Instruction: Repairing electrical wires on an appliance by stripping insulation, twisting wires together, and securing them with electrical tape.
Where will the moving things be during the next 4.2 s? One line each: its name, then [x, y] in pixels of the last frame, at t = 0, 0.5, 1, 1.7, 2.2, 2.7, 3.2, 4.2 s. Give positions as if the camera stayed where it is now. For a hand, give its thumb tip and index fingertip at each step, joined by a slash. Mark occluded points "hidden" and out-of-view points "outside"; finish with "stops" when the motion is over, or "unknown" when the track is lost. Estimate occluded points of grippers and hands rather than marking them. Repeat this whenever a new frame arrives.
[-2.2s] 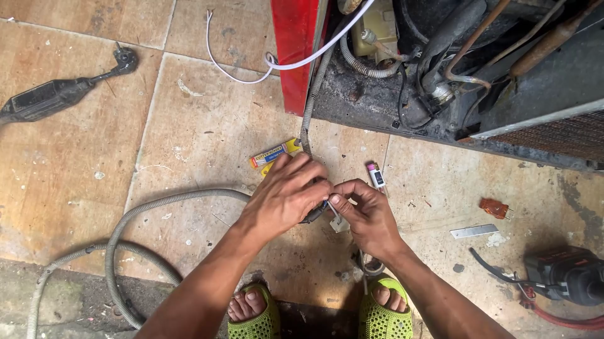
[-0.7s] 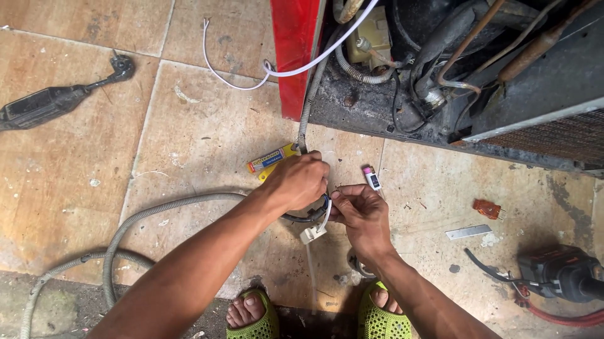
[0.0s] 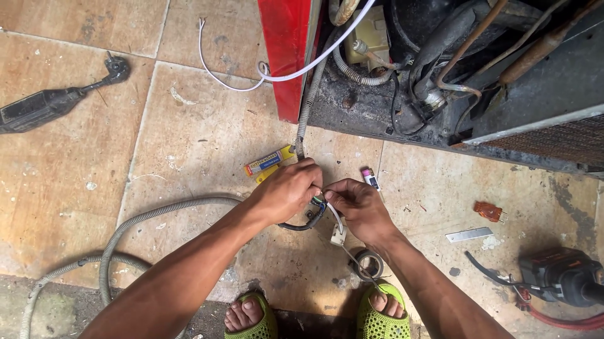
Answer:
small white driver box with leads: [338, 235] [338, 235] [341, 234] [336, 232] [333, 224] [333, 224] [330, 224] [331, 218]
left hand: [313, 188]/[309, 194] [312, 187]/[316, 190] [323, 187]/[330, 188] [321, 190]/[332, 192] [321, 183]/[320, 191] [317, 183]/[326, 180] [323, 187]/[324, 188] [311, 194]/[330, 173]

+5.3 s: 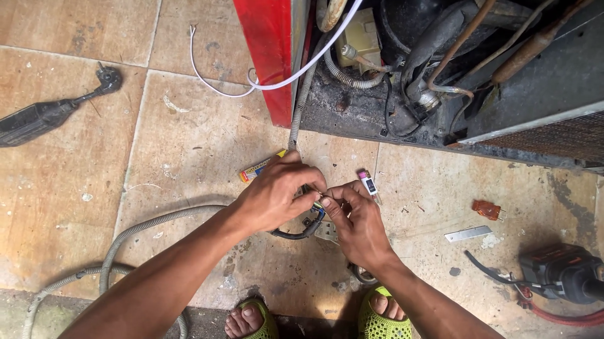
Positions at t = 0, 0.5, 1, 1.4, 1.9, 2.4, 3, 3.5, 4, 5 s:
grey corrugated power cable with exposed wires: [318, 206] [314, 211] [311, 206] [308, 209] [312, 211] [314, 227] [313, 228] [310, 225] [312, 232] [312, 232]
small white driver box with leads: [327, 230] [324, 228] [323, 236] [325, 240] [325, 245] [326, 255] [327, 250] [325, 251] [332, 278] [332, 278]
roll of black electrical tape: [363, 273] [363, 273] [363, 273] [363, 273] [363, 273] [363, 273] [365, 271] [378, 278] [406, 218] [363, 234]
left hand: [310, 194]/[318, 193] [311, 197]/[311, 199] [312, 189]/[311, 197] [309, 188]/[315, 197] [314, 195]/[302, 180] [317, 208]/[318, 186] [310, 199]/[309, 180] [314, 190]/[307, 182] [304, 186]/[297, 172] [361, 244]/[358, 230]
right hand: [326, 200]/[325, 203] [325, 203]/[326, 200] [330, 200]/[313, 203] [312, 209]/[311, 209] [321, 207]/[319, 209] [325, 210]/[323, 211] [353, 296]/[364, 268] [397, 297]/[397, 292] [424, 220]/[409, 209] [365, 266]/[370, 244]

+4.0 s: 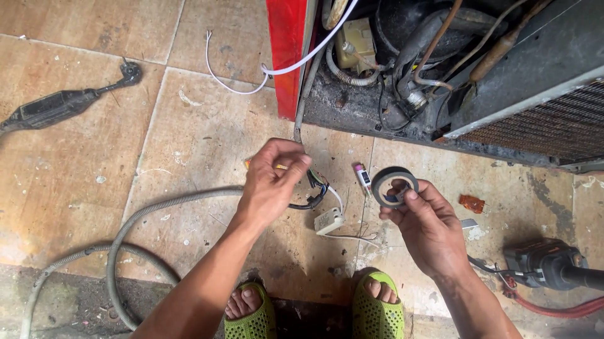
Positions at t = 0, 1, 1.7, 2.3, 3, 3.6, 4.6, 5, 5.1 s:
roll of black electrical tape: [394, 187] [357, 185] [349, 210] [349, 215] [361, 210] [359, 214] stops
left hand: [306, 159]/[300, 149] [355, 200]/[353, 189] [330, 213]/[343, 176] [330, 205]/[338, 176] [342, 216]/[357, 189] [341, 209]/[352, 188] [335, 220]/[346, 193] [335, 216]/[345, 186] [334, 215]/[344, 184]
right hand: [411, 192]/[398, 184] [359, 218]/[363, 200] [343, 229]/[346, 216] [344, 232]/[348, 222] [354, 232]/[360, 220] [354, 235]/[359, 222] [347, 241]/[352, 228] [346, 237]/[354, 225] [346, 236]/[353, 224]

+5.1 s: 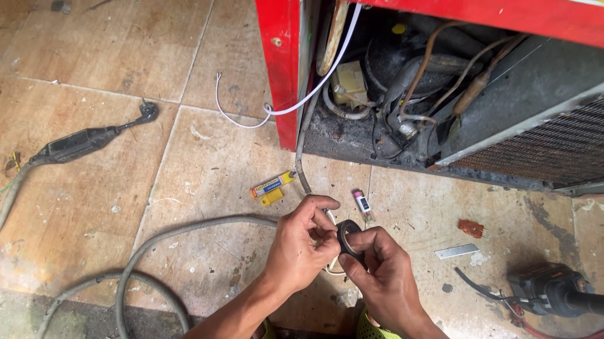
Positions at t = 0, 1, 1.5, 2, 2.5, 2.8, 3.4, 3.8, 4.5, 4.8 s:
roll of black electrical tape: [350, 239] [345, 241] [344, 241] [341, 254] [337, 252] [334, 256] [333, 246] [334, 246] [333, 278] [321, 265]
left hand: [331, 239]/[339, 210] [323, 242]/[335, 212] [327, 243]/[332, 214] [326, 247]/[332, 217] [317, 251]/[328, 219] [313, 262]/[324, 230] [306, 234]/[312, 222] [324, 242]/[323, 236] [328, 275]/[323, 269] [343, 273]/[332, 256]
right hand: [343, 260]/[349, 249] [338, 260]/[343, 250] [338, 258]/[342, 248] [333, 270]/[340, 261] [329, 266]/[335, 258] [325, 272]/[330, 265] [326, 264]/[325, 258] [325, 264]/[329, 261] [322, 275]/[327, 274] [335, 262]/[340, 265]

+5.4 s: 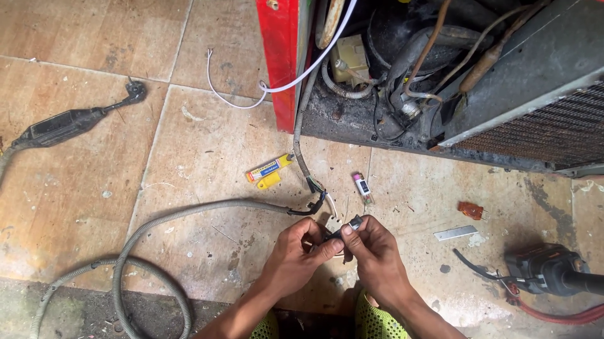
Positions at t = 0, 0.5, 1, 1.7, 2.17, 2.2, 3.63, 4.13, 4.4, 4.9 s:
roll of black electrical tape: [312, 246] [317, 249] [314, 240] [304, 266] [306, 268] [306, 266] stops
left hand: [340, 243]/[318, 250] [333, 255]/[317, 259] [336, 239]/[333, 250] [324, 284]/[303, 272] [332, 286]/[309, 273] [331, 284]/[308, 270] [331, 285]/[331, 241] [310, 279]/[313, 259] unknown
right hand: [344, 230]/[352, 246] [364, 216]/[362, 222] [371, 213]/[370, 220] [328, 291]/[319, 230] [317, 281]/[332, 269] [317, 280]/[332, 268] [323, 270]/[327, 256] [326, 279]/[327, 280] unknown

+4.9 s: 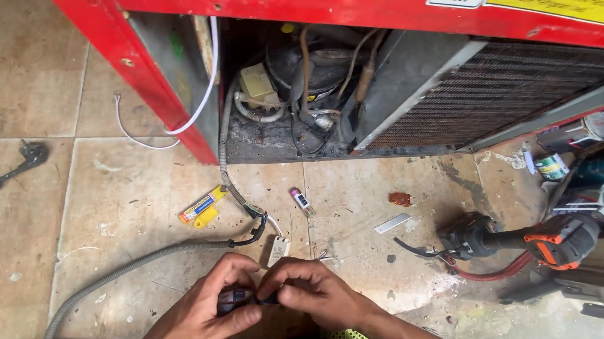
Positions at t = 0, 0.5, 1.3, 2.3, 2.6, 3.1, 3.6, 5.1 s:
grey corrugated power cable with exposed wires: [255, 212] [255, 212] [255, 212] [251, 216] [248, 225] [244, 222] [248, 225] [241, 227]
small white driver box with leads: [277, 251] [277, 251] [277, 251] [269, 255] [268, 261] [263, 264] [269, 259] [258, 261]
roll of black electrical tape: [234, 301] [249, 325] [181, 323] [152, 198] stops
short strip of black tape: hidden hidden hidden hidden [275, 284] [272, 233] hidden [243, 212]
left hand: [260, 311]/[259, 271] [258, 321]/[268, 306] [196, 307]/[183, 294] [257, 208]/[246, 204] [253, 216]/[239, 202] [249, 219]/[243, 203] [250, 213]/[240, 203] [242, 217]/[235, 202]
right hand: [279, 295]/[262, 296] [271, 324]/[264, 319] [283, 319]/[295, 325] [261, 302]/[273, 294] [275, 293]/[285, 284] [271, 233]/[282, 231] [253, 219]/[263, 204] [247, 215]/[239, 204]

